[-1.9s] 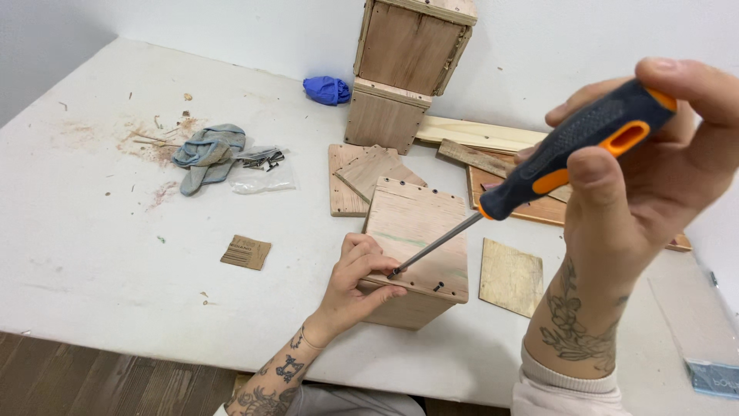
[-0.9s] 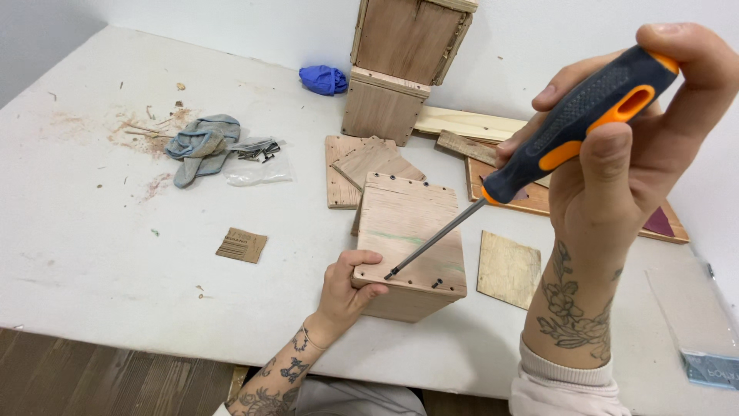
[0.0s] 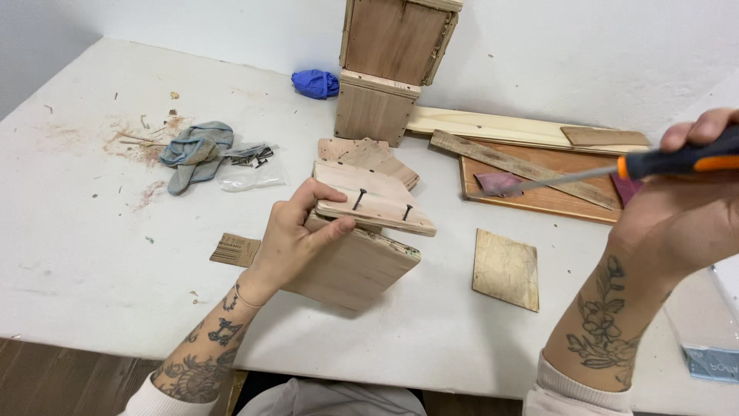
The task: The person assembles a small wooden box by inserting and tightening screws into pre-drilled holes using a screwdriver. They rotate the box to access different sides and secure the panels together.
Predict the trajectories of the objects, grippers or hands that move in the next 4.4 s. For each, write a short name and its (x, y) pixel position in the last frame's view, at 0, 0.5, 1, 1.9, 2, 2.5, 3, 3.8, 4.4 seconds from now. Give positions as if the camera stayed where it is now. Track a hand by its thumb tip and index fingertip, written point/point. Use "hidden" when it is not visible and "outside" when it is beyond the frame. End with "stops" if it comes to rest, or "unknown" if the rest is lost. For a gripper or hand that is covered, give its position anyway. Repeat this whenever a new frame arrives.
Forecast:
black and orange screwdriver: (633, 166) (481, 205) (433, 283) (419, 313) (411, 312) (445, 339) (512, 311) (462, 337) (464, 353)
three-sided wooden box frame: (356, 237) (329, 241) (342, 220) (341, 231) (336, 230) (329, 229) (337, 231) (331, 231) (341, 237)
left hand: (351, 221)/(340, 203) (359, 194)/(350, 178) (394, 246)/(400, 232) (359, 297)/(359, 261) (351, 287)/(345, 264) (352, 297)/(326, 269) (364, 289)/(343, 271) (369, 292)/(343, 273) (372, 297)/(382, 245)
right hand: outside (445, 219)/(440, 171) (407, 280)/(404, 274) (391, 311)/(384, 305) (384, 312)/(376, 304) (426, 353)/(413, 327) (539, 368)/(558, 354) (474, 361)/(471, 331) (485, 370)/(473, 345)

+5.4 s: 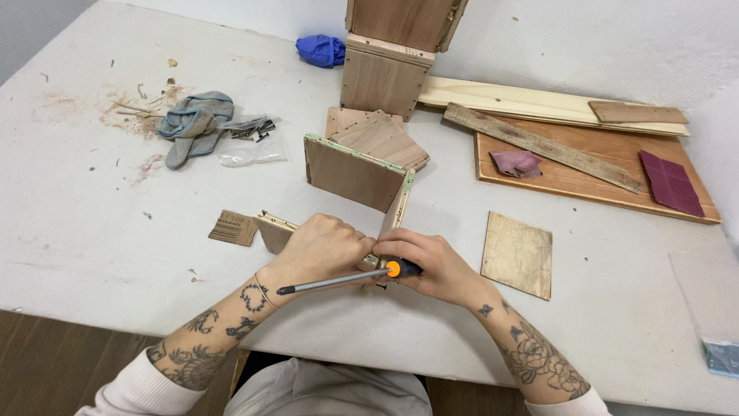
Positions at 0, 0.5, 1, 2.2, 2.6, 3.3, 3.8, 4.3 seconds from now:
black and orange screwdriver: (379, 272) (354, 274) (350, 264) (383, 321) (370, 309) (438, 276) (483, 338) (473, 360)
three-sided wooden box frame: (346, 210) (343, 210) (339, 211) (377, 229) (353, 223) (347, 220) stops
left hand: (365, 280)/(356, 252) (349, 284)/(339, 254) (350, 281)/(337, 253) (380, 311)/(360, 279) (362, 302)/(345, 273) (359, 295)/(339, 264) (363, 296)/(339, 265) (284, 237)/(283, 203)
right hand: (386, 276)/(371, 250) (359, 283)/(362, 261) (357, 278)/(365, 254) (380, 306)/(395, 289) (370, 296)/(377, 282) (408, 288)/(410, 271) (487, 369)/(492, 349) (482, 385)/(484, 362)

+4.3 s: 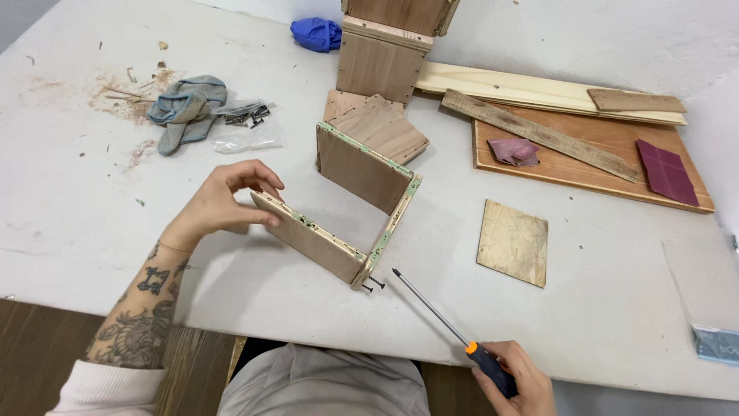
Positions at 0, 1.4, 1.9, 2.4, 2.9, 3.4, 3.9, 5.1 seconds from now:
black and orange screwdriver: (469, 346) (455, 349) (456, 351) (451, 350) (455, 348) (454, 354) (463, 339) (460, 354)
left hand: (280, 224)/(279, 190) (299, 235)/(296, 221) (297, 235)/(294, 221) (297, 236)/(294, 221) (303, 242)/(294, 224) (302, 242)/(294, 223) (304, 246)/(293, 226) (308, 247)/(297, 228)
right hand: (477, 370)/(480, 348) (470, 371)/(471, 349) (469, 372)/(470, 350) (464, 374)/(461, 353) (465, 374)/(471, 356) (470, 375)/(465, 372) (479, 357)/(482, 338) (473, 355)/(460, 383)

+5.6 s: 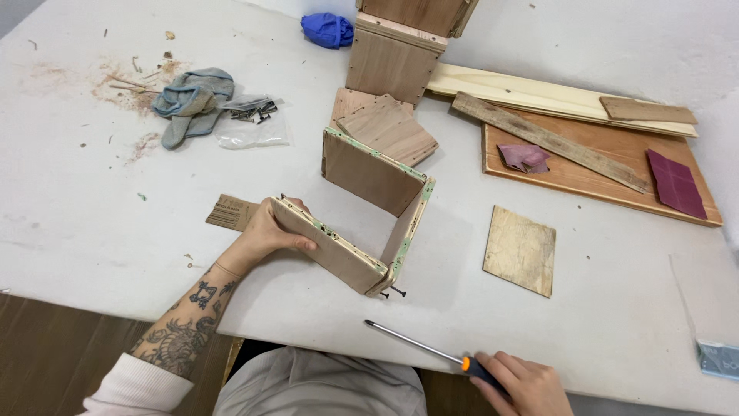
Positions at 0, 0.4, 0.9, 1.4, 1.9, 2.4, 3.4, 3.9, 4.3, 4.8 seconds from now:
black and orange screwdriver: (460, 362) (478, 345) (472, 347) (451, 347) (454, 351) (459, 347) (451, 360) stops
left hand: (317, 249)/(308, 232) (316, 248)/(306, 229) (316, 247)/(305, 231) (301, 241)/(294, 223) stops
right hand: (472, 379)/(476, 359) (496, 364)/(495, 338) (488, 368)/(487, 341) (463, 366)/(468, 350) (464, 362)/(475, 372) (469, 365)/(478, 342) (471, 372)/(458, 379) (461, 374)/(476, 359) (473, 371)/(471, 371) (463, 382)/(460, 356)

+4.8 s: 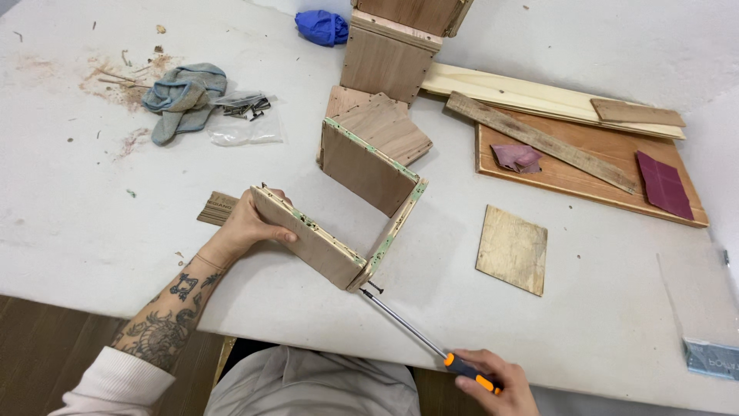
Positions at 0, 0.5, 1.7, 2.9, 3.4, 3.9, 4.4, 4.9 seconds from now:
black and orange screwdriver: (445, 356) (452, 348) (449, 355) (450, 352) (457, 345) (445, 354) stops
right hand: (456, 381)/(452, 355) (468, 360)/(474, 352) (463, 375)/(458, 367) (461, 379)/(465, 350) (481, 364)/(483, 352) (460, 363)/(456, 378) (463, 365)/(473, 354) (462, 385)/(467, 361)

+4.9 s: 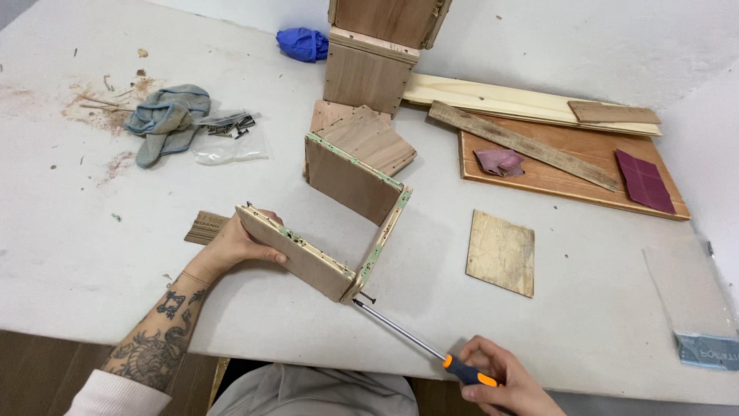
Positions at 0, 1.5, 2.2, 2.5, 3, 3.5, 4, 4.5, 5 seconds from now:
black and orange screwdriver: (443, 359) (443, 353) (447, 346) (446, 346) (446, 347) (446, 344) (450, 342) (444, 349) (449, 345)
right hand: (457, 393)/(461, 368) (463, 366)/(464, 368) (460, 366)/(462, 363) (456, 363)/(466, 345) (454, 374)/(463, 359) (460, 363)/(461, 356) (466, 354)/(475, 343) (459, 362)/(463, 365) (464, 376)/(479, 357)

